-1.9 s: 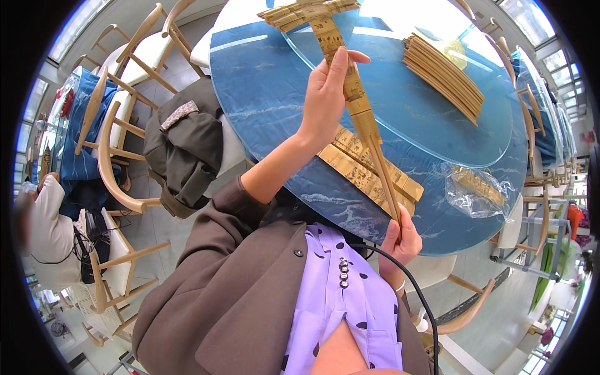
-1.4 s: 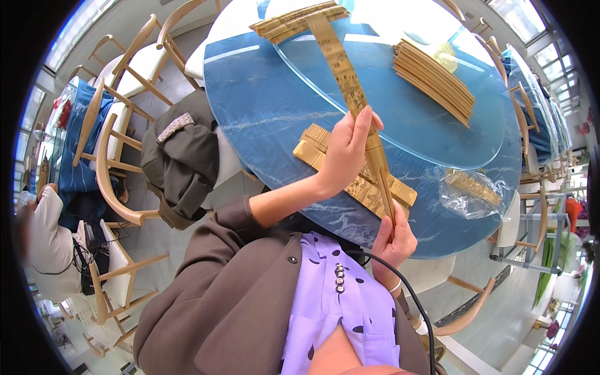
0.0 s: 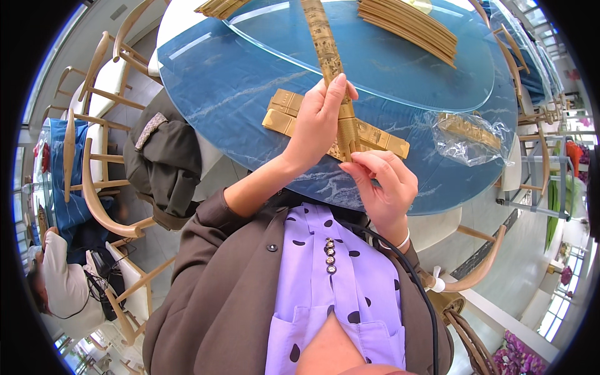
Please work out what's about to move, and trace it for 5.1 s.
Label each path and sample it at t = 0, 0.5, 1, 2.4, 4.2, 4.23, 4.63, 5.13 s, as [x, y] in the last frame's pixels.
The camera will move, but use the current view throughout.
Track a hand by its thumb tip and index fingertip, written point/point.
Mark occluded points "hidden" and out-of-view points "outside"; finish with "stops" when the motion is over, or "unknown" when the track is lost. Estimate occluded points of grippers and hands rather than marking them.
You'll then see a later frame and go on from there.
gold printed paper chopstick sleeve: [331, 67] [341, 66] [344, 66] [356, 82] outside outside stops
left hand: [340, 78]/[351, 100] [350, 78]/[358, 101] [351, 90]/[357, 112] [359, 101]/[363, 123] outside outside [235, 1]/[224, 1] [245, 4]/outside
right hand: [344, 168]/[358, 157] [352, 167]/[361, 157] [351, 167]/[358, 157] [344, 172]/[357, 165] [385, 126]/[394, 126] [385, 123]/[393, 123] [385, 92]/[394, 94] [404, 44]/[408, 44]

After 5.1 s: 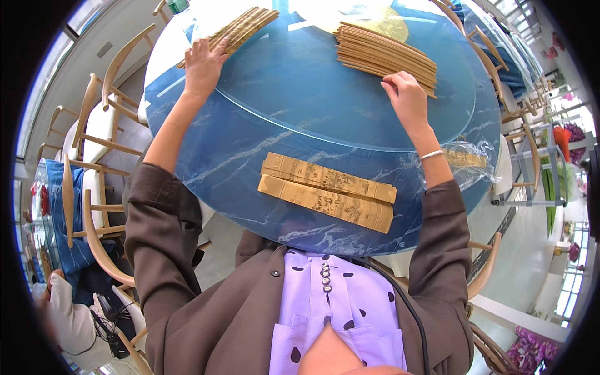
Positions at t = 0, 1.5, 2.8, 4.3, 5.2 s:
gold printed paper chopstick sleeve: hidden [314, 169] [317, 175] [326, 165] [320, 156]
pair of wooden chopsticks: hidden [471, 178] [426, 181] [410, 189] [433, 207]
left hand: [225, 54]/[225, 37] [368, 197]/[372, 179] [376, 194]/[381, 176] [382, 203]/[377, 188] [375, 189]/[377, 168]
right hand: [384, 83]/[388, 81] [497, 177]/[461, 176] [406, 185]/[406, 180] [386, 196]/[386, 193] [428, 204]/[429, 201]

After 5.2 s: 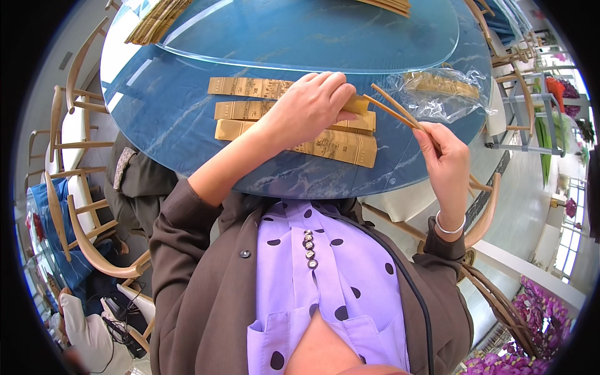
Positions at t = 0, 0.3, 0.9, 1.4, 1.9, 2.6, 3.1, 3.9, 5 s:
gold printed paper chopstick sleeve: [281, 89] [280, 91] [275, 70] [251, 56] [243, 44] [238, 37] [194, 37] [194, 37] [219, 33]
pair of wooden chopsticks: [424, 133] [423, 141] [403, 125] [361, 119] [334, 125] [330, 110] [303, 103] [290, 102] [300, 95]
left hand: [351, 117]/[349, 93] [351, 116]/[347, 94] [358, 114]/[343, 79] [265, 58]/[283, 68] [250, 49]/[271, 64] [247, 43]/[265, 51] [194, 40]/[219, 37] [185, 46]/[223, 39] [227, 39]/[257, 48]
right hand: [417, 130]/[418, 127] [411, 135]/[413, 130] [385, 118]/[382, 118] [364, 105]/[361, 87] [350, 134]/[345, 111] [333, 115]/[335, 87] [340, 157]/[354, 128] [337, 159]/[341, 135] [340, 152]/[347, 132]

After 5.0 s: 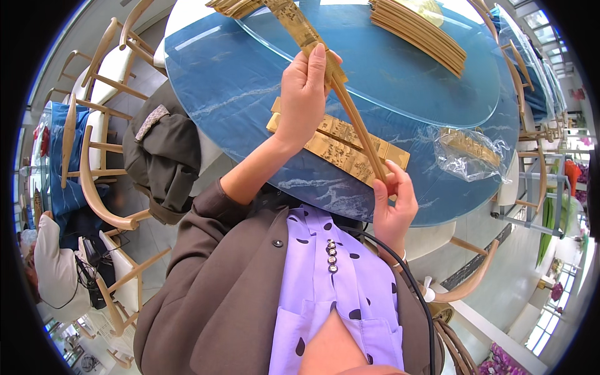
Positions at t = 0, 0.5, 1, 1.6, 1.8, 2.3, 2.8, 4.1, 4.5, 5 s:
gold printed paper chopstick sleeve: [307, 37] [328, 42] [313, 41] [338, 56] [346, 60] [366, 76] [379, 66] [350, 76] [360, 85] [384, 90]
pair of wooden chopsticks: [356, 120] [364, 133] [352, 133] [359, 141] [361, 146] [368, 154] hidden hidden hidden hidden
left hand: [320, 48]/[339, 66] [350, 77]/[362, 95] [324, 60]/[346, 83] [346, 74]/[363, 100] [353, 79]/[367, 106] [371, 93]/[377, 120] [375, 104]/[370, 125] [357, 93]/[369, 119] [371, 99]/[382, 115] [376, 123]/[372, 134]
right hand: [374, 180]/[385, 165] [367, 183]/[380, 166] [363, 187]/[371, 165] [364, 177]/[367, 172] [363, 174]/[369, 169] [358, 158]/[378, 156] [355, 159]/[365, 152] [368, 155]/[380, 146] [364, 154]/[365, 151] [362, 160]/[368, 153]

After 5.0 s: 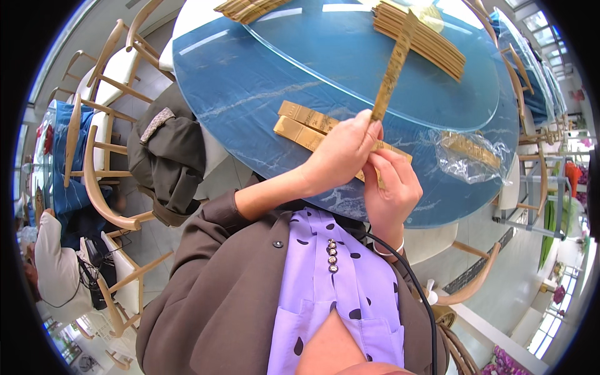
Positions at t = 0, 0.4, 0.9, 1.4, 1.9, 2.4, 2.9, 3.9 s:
gold printed paper chopstick sleeve: [385, 92] [379, 67] outside outside outside hidden hidden hidden
left hand: [379, 123]/[374, 134] [357, 107]/[354, 118] outside [260, 10]/[244, 1] [267, 15]/[255, 3] [287, 88]/[281, 81] [260, 13]/[258, 9] [255, 9]/[252, 10]
right hand: [365, 160]/[372, 152] [362, 153]/[372, 148] [408, 155]/[414, 157] [393, 117]/[401, 120] [413, 50]/[416, 45] [410, 55]/[415, 53] [416, 59]/[417, 54] [411, 83]/[412, 79]

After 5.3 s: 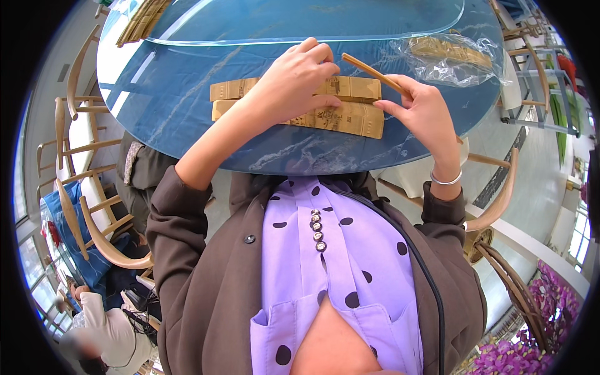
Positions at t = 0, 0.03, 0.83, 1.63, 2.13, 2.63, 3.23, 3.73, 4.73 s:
pair of wooden chopsticks: [405, 93] [404, 94] [402, 85] [390, 86] [384, 89] [386, 93] [393, 85] [407, 80] [435, 85]
gold printed paper chopstick sleeve: [255, 88] [255, 88] [262, 86] [269, 93] [268, 94] [266, 94] [268, 87] [225, 65] [251, 82]
gold printed paper chopstick sleeve: hidden hidden hidden hidden hidden hidden hidden [311, 58] [348, 90]
left hand: [339, 97]/[334, 72] [338, 97]/[334, 72] [333, 92]/[332, 72] [357, 134]/[335, 96] [354, 134]/[337, 101] [351, 128]/[340, 97] [349, 116]/[339, 84] [294, 61]/[278, 31] [336, 97]/[317, 63]
right hand: [378, 104]/[382, 76] [376, 104]/[381, 76] [371, 89]/[380, 73] [365, 110]/[357, 104] [355, 112]/[357, 108] [354, 107]/[356, 108] [362, 98]/[364, 104] [379, 85]/[385, 91] [398, 88]/[405, 89]

